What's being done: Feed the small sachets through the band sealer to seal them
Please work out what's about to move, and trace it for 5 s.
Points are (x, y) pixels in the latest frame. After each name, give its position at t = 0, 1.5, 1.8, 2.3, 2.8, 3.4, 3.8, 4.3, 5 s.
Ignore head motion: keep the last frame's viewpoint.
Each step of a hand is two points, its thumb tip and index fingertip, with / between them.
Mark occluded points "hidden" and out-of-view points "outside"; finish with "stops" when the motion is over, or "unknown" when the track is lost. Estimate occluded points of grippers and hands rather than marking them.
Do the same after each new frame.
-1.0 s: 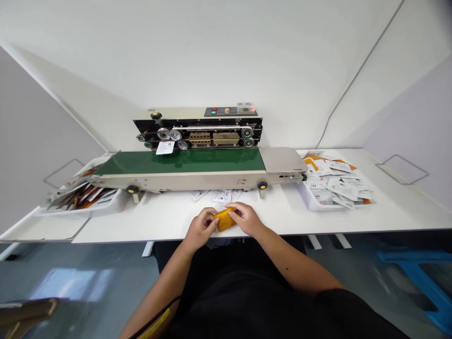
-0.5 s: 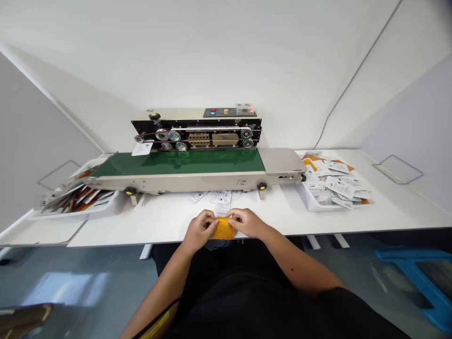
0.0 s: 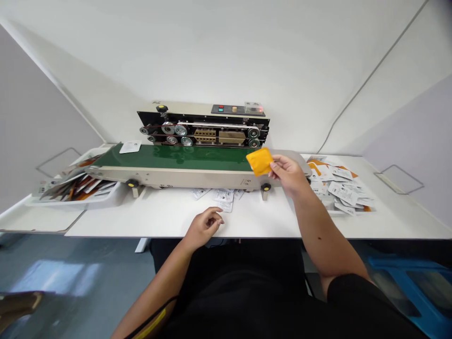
orange sachet: (260, 162) (267, 154) (273, 146) (242, 175) (219, 208) (218, 216) stops
left hand: (220, 220)/(222, 213) (222, 223)/(225, 219) (222, 223)/(226, 219) (223, 223)/(225, 216) (212, 217)/(212, 210) (217, 219)/(219, 216) stops
right hand: (269, 164)/(266, 162) (275, 152)/(276, 146) (278, 148)/(282, 142) (250, 176)/(253, 174) (224, 213)/(228, 211) (225, 215)/(222, 216) (223, 217)/(219, 219) stops

